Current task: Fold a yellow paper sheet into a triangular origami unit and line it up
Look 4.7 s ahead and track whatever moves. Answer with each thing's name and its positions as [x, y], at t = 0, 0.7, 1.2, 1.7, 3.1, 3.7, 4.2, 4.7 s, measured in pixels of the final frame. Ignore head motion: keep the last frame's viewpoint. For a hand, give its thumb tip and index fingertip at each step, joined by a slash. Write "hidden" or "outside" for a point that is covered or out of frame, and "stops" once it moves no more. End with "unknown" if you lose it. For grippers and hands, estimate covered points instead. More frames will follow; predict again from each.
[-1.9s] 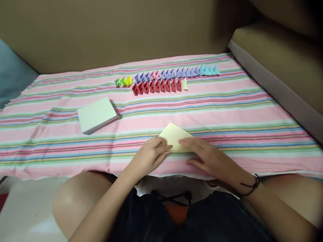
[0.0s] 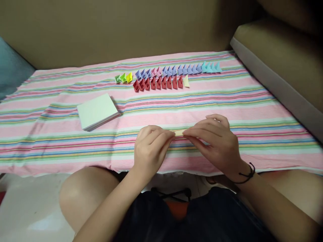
pale yellow paper sheet: [179, 133] [172, 143] [183, 158] [185, 169] [199, 151] [187, 144] [184, 149] [180, 143]
left hand: [174, 138]/[176, 136] [166, 134]/[168, 135] [182, 144]/[182, 145] [187, 150]/[180, 155] [175, 145]/[171, 150] [167, 135]/[167, 131] [179, 140]/[182, 142] [169, 141]/[174, 142]
right hand: [189, 135]/[185, 136] [209, 128]/[208, 131] [189, 140]/[188, 138] [196, 135]/[197, 139] [215, 128]/[214, 131] [199, 128]/[198, 129] [189, 138]/[184, 140] [207, 134]/[205, 137]

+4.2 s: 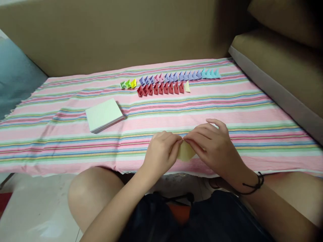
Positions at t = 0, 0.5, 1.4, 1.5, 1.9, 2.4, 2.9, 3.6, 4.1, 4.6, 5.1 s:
pale yellow paper sheet: [185, 150] [181, 144] [187, 145] [188, 143] [184, 142] [192, 134] [181, 148] [183, 137] [180, 132] [186, 133] [184, 152]
left hand: [181, 141]/[183, 143] [172, 141]/[176, 143] [171, 141]/[175, 143] [165, 138]/[168, 140] [168, 138]/[172, 130] [151, 130]/[156, 129] [173, 142]/[175, 144] [178, 139]/[173, 129] [163, 127]/[167, 127] [158, 130]/[160, 129] [163, 151]/[170, 146]
right hand: [190, 139]/[185, 141] [207, 135]/[205, 138] [204, 143]/[201, 144] [209, 141]/[206, 142] [203, 142]/[199, 142] [218, 133]/[218, 133] [202, 137]/[198, 138] [191, 145]/[194, 153] [202, 132]/[205, 142] [211, 129]/[207, 126] [207, 149]/[200, 147]

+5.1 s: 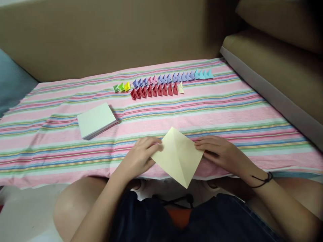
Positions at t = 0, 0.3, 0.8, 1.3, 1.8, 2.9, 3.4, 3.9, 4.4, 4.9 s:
pale yellow paper sheet: [179, 156] [177, 144] [180, 142] [176, 142] stops
left hand: [158, 156]/[165, 151] [167, 152]/[169, 156] [180, 154]/[180, 141] [180, 153]/[177, 140] [179, 152]/[175, 138] [173, 146]/[175, 139] [173, 146]/[176, 135] stops
right hand: [202, 151]/[195, 150] [195, 154]/[192, 150] [189, 142]/[188, 140] [181, 148]/[176, 140] stops

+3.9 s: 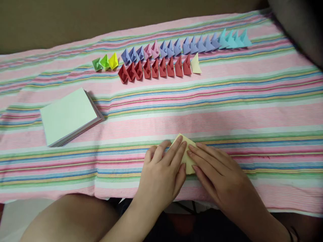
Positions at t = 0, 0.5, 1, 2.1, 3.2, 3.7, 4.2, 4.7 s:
left hand: [184, 163]/[188, 143] [184, 162]/[187, 143] [183, 163]/[188, 143] [188, 169]/[188, 143] [186, 168]/[189, 143] [184, 165]/[188, 144] stops
right hand: [198, 167]/[188, 153] [197, 167]/[188, 154] [198, 167]/[188, 152] [196, 164]/[187, 152] [195, 200]/[186, 171] [191, 197]/[186, 168] [203, 195]/[196, 168] [237, 190]/[228, 165]

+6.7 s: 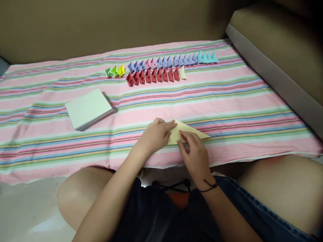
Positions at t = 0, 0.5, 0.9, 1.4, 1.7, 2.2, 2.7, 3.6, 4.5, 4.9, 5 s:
left hand: [167, 132]/[178, 123] [164, 130]/[178, 125] [165, 130]/[178, 124] [167, 131]/[178, 128] [169, 138]/[178, 126] [174, 144]/[176, 142] [174, 155]/[176, 148] [91, 173]/[94, 176] [80, 169]/[71, 180] stops
right hand: [181, 140]/[178, 132] [172, 142]/[180, 131] [162, 144]/[179, 128] [156, 147]/[177, 126] [161, 156]/[175, 135] [186, 152]/[181, 140] [186, 153]/[181, 141] [186, 154]/[180, 142] [185, 155]/[179, 143] [185, 154]/[179, 142] [185, 151]/[179, 142]

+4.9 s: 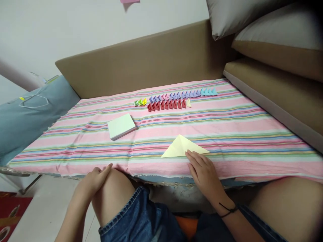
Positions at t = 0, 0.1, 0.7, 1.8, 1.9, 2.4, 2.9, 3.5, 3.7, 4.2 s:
pale yellow paper sheet: [182, 147] [181, 147] [179, 140] [188, 150] [186, 151] [181, 153] [179, 149] [182, 149] [185, 150] [192, 144]
left hand: [112, 164]/[102, 174] [111, 165]/[101, 177] [177, 146]/[177, 143] [156, 129]/[157, 132] [158, 127]/[160, 129] [173, 142]/[175, 146] [175, 140]/[177, 143] [177, 141]/[178, 145] [177, 141]/[178, 146] [165, 133]/[165, 132]
right hand: [190, 164]/[185, 154] [189, 162]/[184, 153] [183, 145]/[186, 149] [192, 140]/[195, 145] [190, 140]/[192, 147] [199, 143]/[198, 147] [186, 141]/[184, 145] [194, 137]/[192, 135] [191, 141]/[191, 146] [201, 137]/[201, 140]

